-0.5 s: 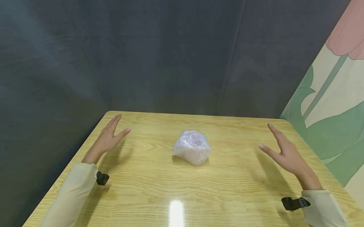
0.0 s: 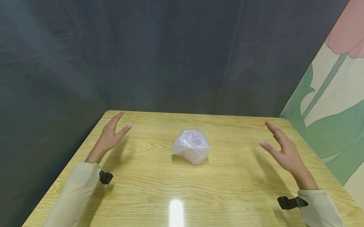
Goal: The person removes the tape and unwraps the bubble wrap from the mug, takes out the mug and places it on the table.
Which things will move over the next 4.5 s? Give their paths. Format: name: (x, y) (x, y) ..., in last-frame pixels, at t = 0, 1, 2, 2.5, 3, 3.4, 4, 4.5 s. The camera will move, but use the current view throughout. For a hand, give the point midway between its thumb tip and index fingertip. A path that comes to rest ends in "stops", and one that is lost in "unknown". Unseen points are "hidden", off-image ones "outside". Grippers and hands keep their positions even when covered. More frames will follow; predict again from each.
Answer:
left hand: (130, 118) (139, 119) (149, 120) (154, 120) (161, 121) (166, 122) (172, 125) (175, 124)
right hand: (268, 133) (258, 131) (245, 132) (241, 132) (234, 132) (229, 133) (221, 136) (214, 138)

